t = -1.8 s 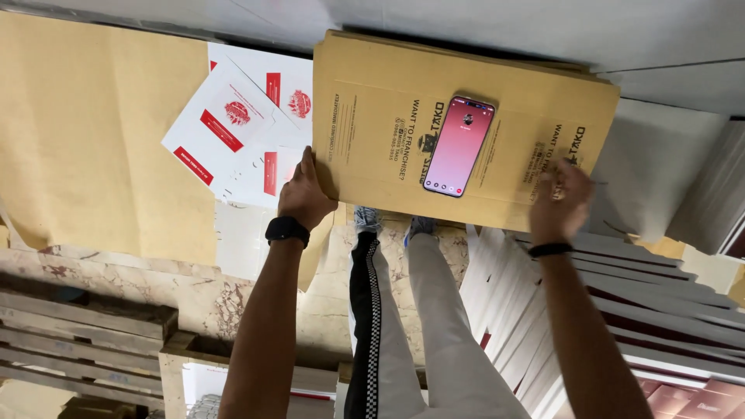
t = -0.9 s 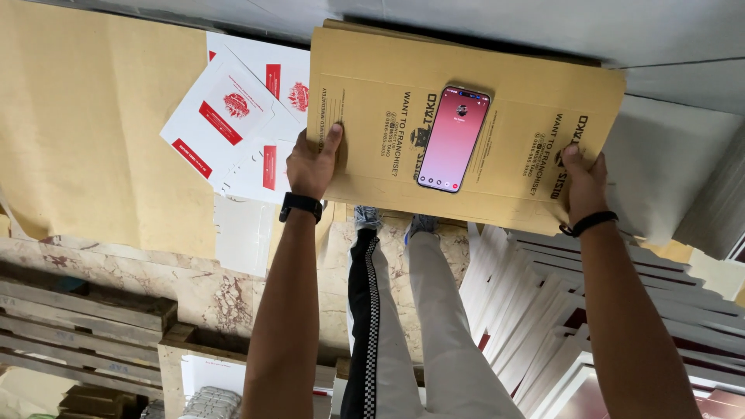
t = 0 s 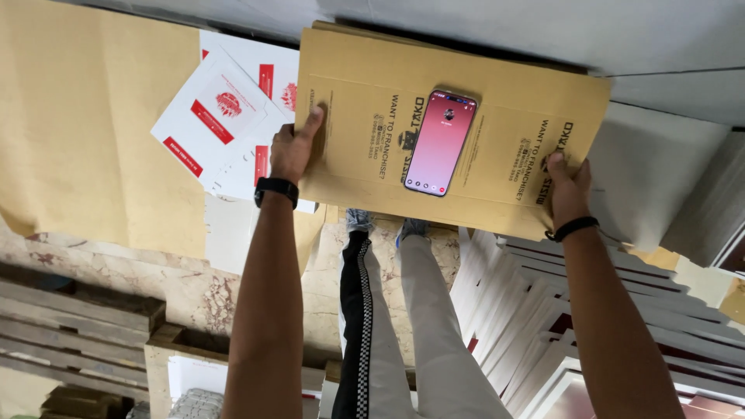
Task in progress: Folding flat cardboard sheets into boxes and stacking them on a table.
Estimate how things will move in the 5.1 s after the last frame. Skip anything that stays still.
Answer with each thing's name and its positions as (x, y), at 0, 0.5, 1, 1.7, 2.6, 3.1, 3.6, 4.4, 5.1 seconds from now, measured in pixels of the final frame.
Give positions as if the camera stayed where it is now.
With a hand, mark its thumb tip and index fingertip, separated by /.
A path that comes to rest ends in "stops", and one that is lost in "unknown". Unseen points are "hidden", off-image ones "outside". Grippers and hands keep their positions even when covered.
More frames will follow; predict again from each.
stack of printed brown cardboard sheets: (447, 133) (447, 131) (445, 159) (453, 168) (454, 172) (455, 220) (448, 308) outside outside
smartphone: (440, 142) (444, 144) (444, 171) (455, 179) (455, 188) (455, 236) (448, 331) outside outside
left hand: (324, 107)/(300, 128) (313, 101)/(295, 129) (311, 156)/(302, 167) (321, 177)/(289, 177) (323, 175)/(323, 184) (326, 217)/(313, 227) (291, 318)/(296, 295) outside outside
right hand: (544, 128)/(571, 136) (556, 139)/(562, 135) (557, 156)/(565, 141) (568, 158)/(561, 164) (587, 135)/(565, 144) (580, 197)/(561, 198) (611, 284)/(594, 268) (511, 418)/(506, 343) (47, 304)/(110, 257)

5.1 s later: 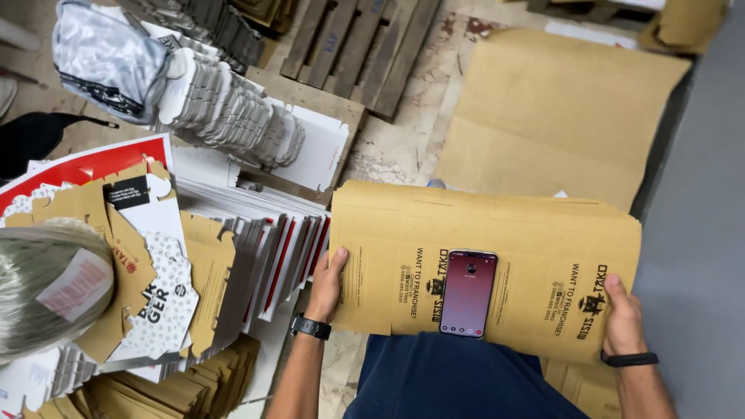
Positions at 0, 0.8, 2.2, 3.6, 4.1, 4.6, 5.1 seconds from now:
stack of printed brown cardboard sheets: (482, 270) outside outside outside outside outside outside
smartphone: (468, 293) (474, 19) outside outside outside outside outside
left hand: (344, 249)/(353, 249) (339, 12)/(347, 28) outside outside outside outside outside
right hand: (611, 276)/(603, 270) outside outside outside outside outside outside

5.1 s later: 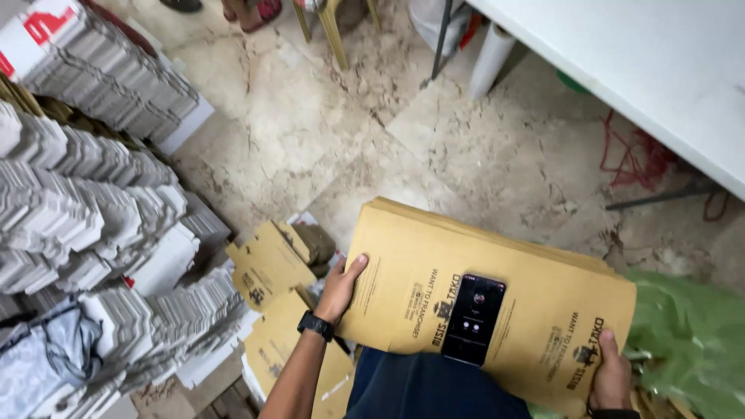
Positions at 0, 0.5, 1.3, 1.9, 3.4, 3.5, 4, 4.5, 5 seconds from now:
stack of printed brown cardboard sheets: (484, 303) (534, 229) (669, 89) (662, 5) outside outside outside stops
smartphone: (473, 319) (522, 231) (673, 68) outside outside outside outside (711, 114) (714, 106)
left hand: (364, 258)/(366, 254) (438, 142)/(405, 157) outside outside outside outside (712, 21)/(694, 19) (564, 28)/(536, 29) (567, 50)/(560, 11)
right hand: (607, 333)/(593, 329) (651, 265)/(629, 272) (732, 169)/(703, 174) (659, 81)/(632, 89) (647, 50)/(636, 72) (672, 43)/(657, 58) outside (739, 99)/(716, 114) (706, 109)/(733, 108)

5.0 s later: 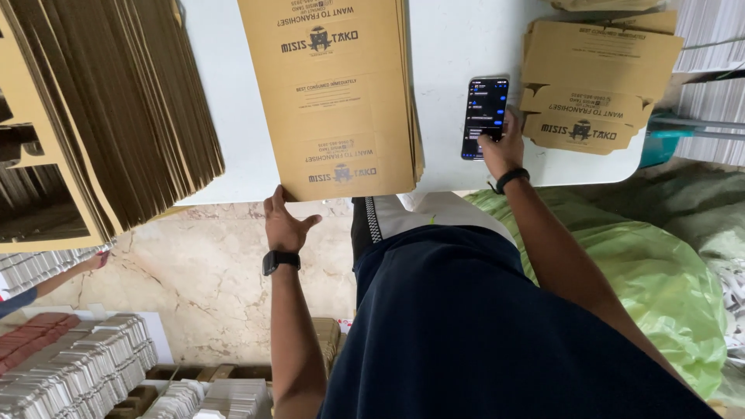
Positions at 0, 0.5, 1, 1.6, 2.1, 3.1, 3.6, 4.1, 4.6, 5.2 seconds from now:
left hand: (321, 220)/(281, 187) (302, 204)/(283, 186) (301, 204)/(287, 189) (298, 210)/(285, 186) (299, 197)/(286, 185) (299, 196)/(284, 185) (298, 194)/(285, 184) (295, 193)/(282, 184) (300, 196)/(283, 184) (291, 187)/(284, 182)
right hand: (480, 136)/(503, 109) (479, 154)/(509, 94) (467, 161)/(506, 110) (467, 161)/(477, 122) (463, 160)/(496, 124) (465, 162)/(492, 120) (465, 162)/(489, 131) (481, 150)/(503, 131) (491, 132)/(496, 115) (437, 176)/(439, 152)

